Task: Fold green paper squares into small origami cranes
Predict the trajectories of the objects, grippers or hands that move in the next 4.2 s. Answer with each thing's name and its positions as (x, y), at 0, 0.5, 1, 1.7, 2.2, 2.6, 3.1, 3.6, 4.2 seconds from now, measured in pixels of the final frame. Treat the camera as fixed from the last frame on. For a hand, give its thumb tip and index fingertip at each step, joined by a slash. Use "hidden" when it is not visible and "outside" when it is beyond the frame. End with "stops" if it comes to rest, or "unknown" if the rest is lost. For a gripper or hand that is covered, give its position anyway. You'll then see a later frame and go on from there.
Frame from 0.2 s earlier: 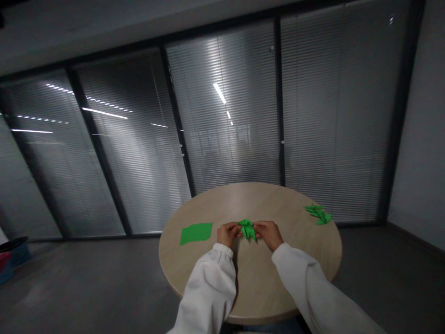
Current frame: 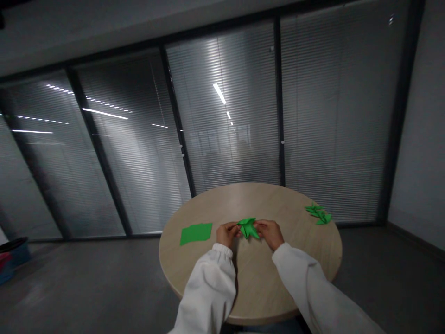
left hand: (241, 227)/(242, 227) (239, 226)/(241, 222) (238, 223)/(241, 219) (241, 223)/(241, 219) (242, 223)/(244, 221) (242, 223)/(240, 215) (241, 223)/(241, 216) (241, 222)/(241, 219) (244, 224)/(244, 220)

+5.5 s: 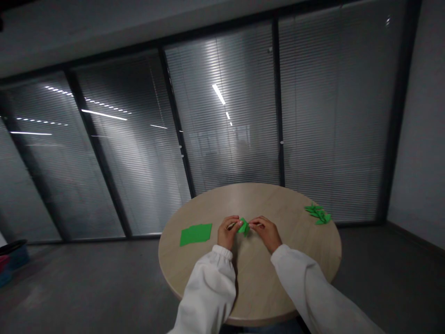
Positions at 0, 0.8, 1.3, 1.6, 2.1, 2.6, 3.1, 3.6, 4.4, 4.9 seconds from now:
left hand: (242, 222)/(241, 222) (242, 222)/(241, 222) (244, 223)/(243, 225) (244, 223)/(243, 225) (252, 231)/(245, 223) (246, 226)/(244, 224) (245, 227)/(239, 218) (246, 228)/(244, 227) (244, 228)/(243, 222) (242, 224)/(239, 218)

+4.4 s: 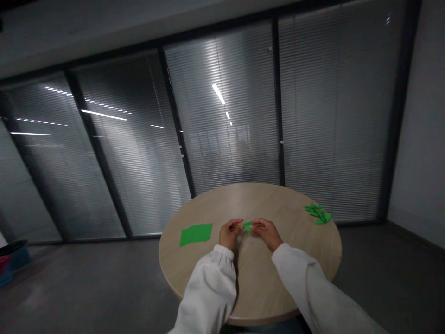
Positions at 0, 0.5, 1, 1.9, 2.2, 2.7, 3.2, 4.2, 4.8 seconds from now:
partly folded green paper crane: (248, 225) (247, 232) (247, 232) (247, 235) (247, 231) (246, 229) (245, 232) (243, 237) (249, 233)
left hand: (244, 227)/(243, 222) (242, 223)/(239, 217) (242, 224)/(242, 222) (245, 227)/(236, 222) (246, 227)/(238, 225) (244, 224)/(238, 223) (248, 226)/(247, 230) unknown
right hand: (250, 227)/(251, 225) (247, 231)/(247, 231) (248, 228)/(246, 230) (246, 232)/(246, 234) (245, 234)/(246, 235) (245, 234)/(247, 233) (249, 229)/(249, 223) (245, 242)/(242, 236) (251, 224)/(251, 226)

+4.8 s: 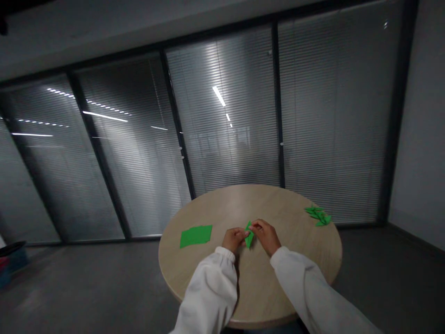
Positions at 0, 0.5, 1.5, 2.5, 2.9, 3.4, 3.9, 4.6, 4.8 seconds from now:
partly folded green paper crane: (249, 236) (246, 233) (247, 236) (240, 229) (244, 233) stops
left hand: (251, 232)/(249, 238) (247, 228)/(245, 234) (251, 234)/(250, 236) (242, 227)/(240, 225) (247, 230)/(236, 215) (252, 234)/(247, 238) (254, 236)/(249, 233) (249, 229)/(246, 231) (248, 229)/(246, 231)

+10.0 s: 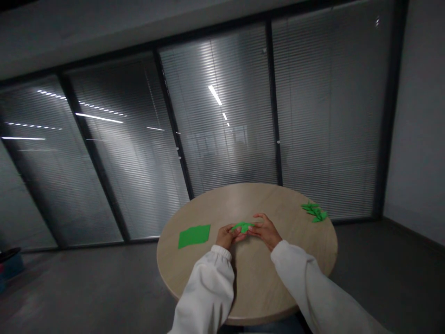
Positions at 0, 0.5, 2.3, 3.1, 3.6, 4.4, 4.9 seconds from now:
left hand: (244, 229)/(243, 227) (234, 219)/(243, 225) (246, 233)/(242, 226) (249, 237)/(244, 229) (249, 233)/(247, 233) (244, 229)/(242, 227) (245, 228)/(244, 226)
right hand: (250, 228)/(255, 217) (251, 224)/(250, 214) (247, 230)/(255, 220) (249, 228)/(246, 228) (248, 229)/(245, 231) (249, 225)/(245, 218) (248, 226)/(247, 225)

